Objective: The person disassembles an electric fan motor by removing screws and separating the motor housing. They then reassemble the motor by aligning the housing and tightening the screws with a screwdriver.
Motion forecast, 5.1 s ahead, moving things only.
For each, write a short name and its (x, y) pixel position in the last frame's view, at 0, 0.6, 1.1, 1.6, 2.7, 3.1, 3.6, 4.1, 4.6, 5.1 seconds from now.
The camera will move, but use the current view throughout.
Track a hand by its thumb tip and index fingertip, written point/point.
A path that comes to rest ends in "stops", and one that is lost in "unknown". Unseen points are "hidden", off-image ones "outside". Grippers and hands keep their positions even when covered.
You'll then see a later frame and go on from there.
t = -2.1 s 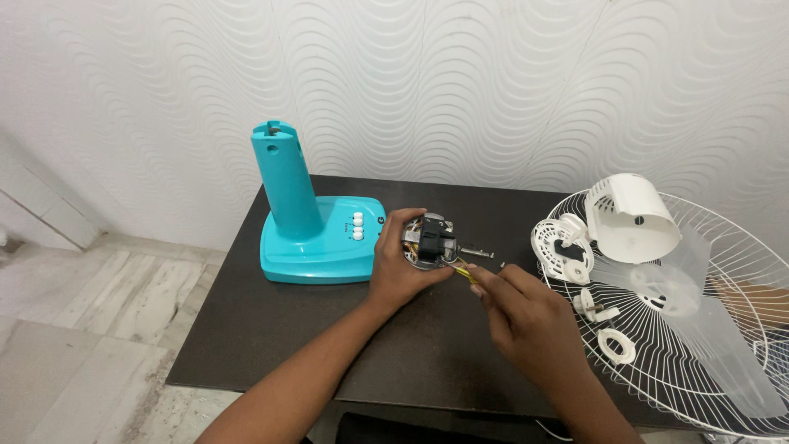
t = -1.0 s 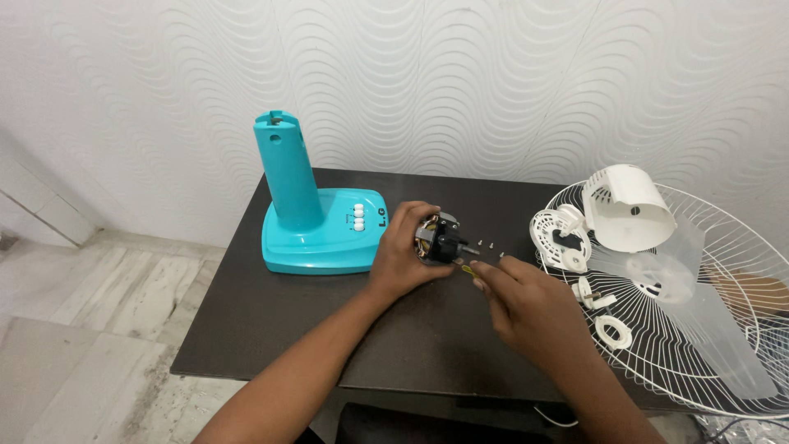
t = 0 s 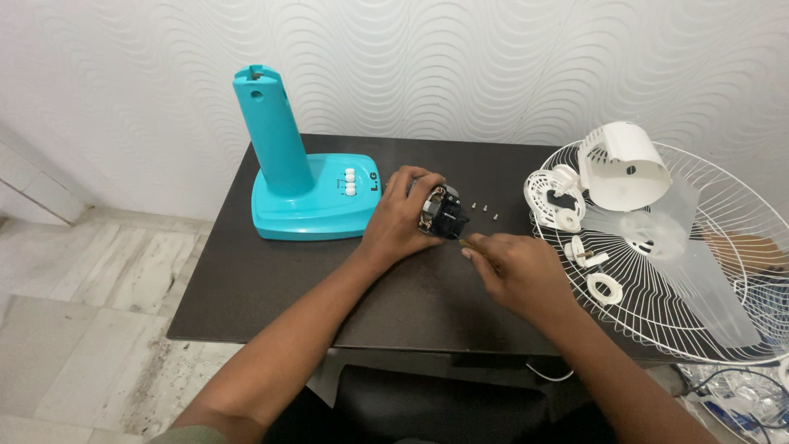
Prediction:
metal fan motor with black gearbox: (441, 212) (413, 187) (398, 174) (391, 176) (415, 176) stops
yellow-handled screwdriver: (466, 243) (485, 242) (474, 253) stops
black gearbox cover with white oscillation knob: (562, 200) (562, 200) (562, 200) (562, 200) (562, 200) (561, 200) (561, 200) (572, 198) (587, 196) (581, 201)
round white perforated motor cover: (551, 199) (551, 199) (551, 199) (551, 199) (551, 199) (551, 199) (549, 199) (554, 201) (570, 201) (552, 220)
left hand: (442, 234)/(441, 178) (435, 203)/(410, 154) (432, 192)/(395, 150) (398, 175)/(388, 165) (415, 187)/(418, 167) (415, 184)/(420, 171) stops
right hand: (468, 257)/(468, 243) (486, 250)/(487, 225) (469, 265)/(482, 253) (468, 268)/(480, 256) (509, 245)/(516, 234) (559, 210)/(568, 176) (556, 206)/(569, 187) (585, 194)/(585, 180) (613, 184)/(606, 174) (598, 187)/(589, 179)

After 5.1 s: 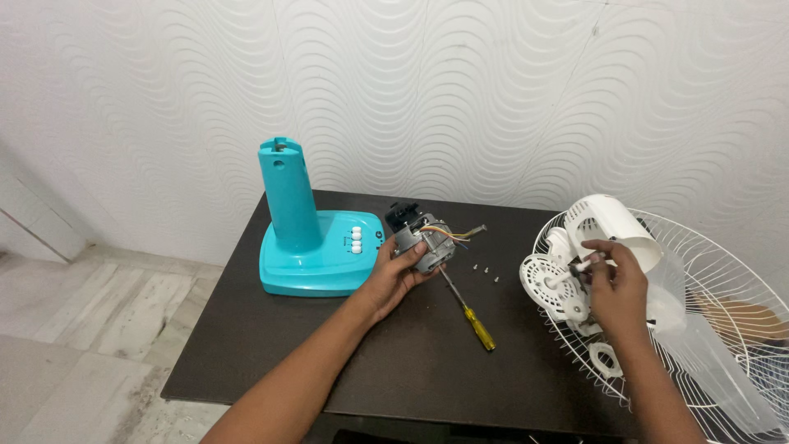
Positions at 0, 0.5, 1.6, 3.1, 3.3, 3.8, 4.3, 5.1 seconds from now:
metal fan motor with black gearbox: (423, 239) (419, 239) (409, 235) (417, 248) (417, 250) (414, 241) (415, 237) (433, 252)
black gearbox cover with white oscillation knob: (578, 268) (565, 285) (500, 308) (510, 304) (512, 310) (508, 312) (513, 315) (504, 309)
left hand: (422, 243)/(426, 232) (403, 232)/(424, 232) (380, 223)/(429, 238) (410, 245)/(433, 241) (413, 251)/(430, 238) (440, 263)/(413, 209) (447, 262)/(405, 212) (454, 276)/(433, 217)
right hand: (594, 255)/(586, 247) (581, 262)/(568, 253) (496, 317)/(500, 283) (513, 311)/(515, 284) (521, 310)/(511, 281) (507, 315)/(510, 287) (504, 319)/(513, 303) (496, 319)/(505, 286)

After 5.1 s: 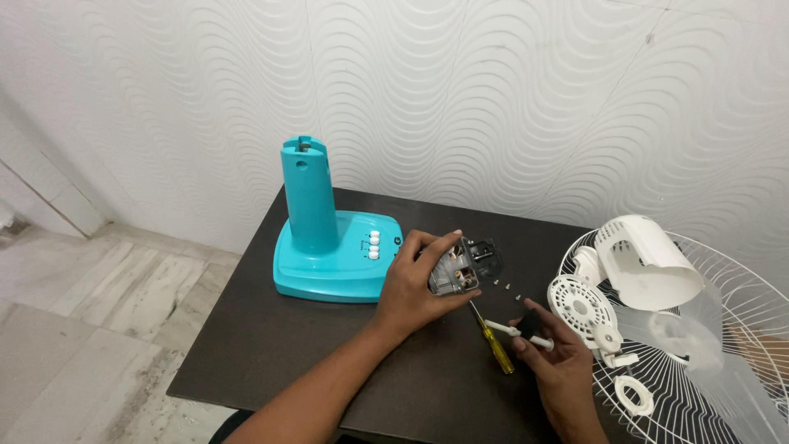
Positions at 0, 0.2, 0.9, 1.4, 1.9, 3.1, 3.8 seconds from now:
metal fan motor with black gearbox: (457, 268) (446, 259) (431, 260) (432, 262) (453, 282) (455, 273) (465, 277)
black gearbox cover with white oscillation knob: (525, 331) (527, 329) (524, 336) (522, 330) (513, 273) (537, 275) (517, 279)
left hand: (477, 294)/(460, 231) (470, 285)/(448, 230) (405, 236)/(459, 249) (405, 236)/(458, 253) (434, 255)/(470, 278) (472, 302)/(460, 244) (479, 303)/(472, 247)
right hand: (517, 341)/(528, 306) (520, 335)/(526, 304) (516, 344)/(533, 309) (517, 342)/(524, 318) (511, 295)/(522, 265) (542, 292)/(588, 250) (522, 298)/(555, 266)

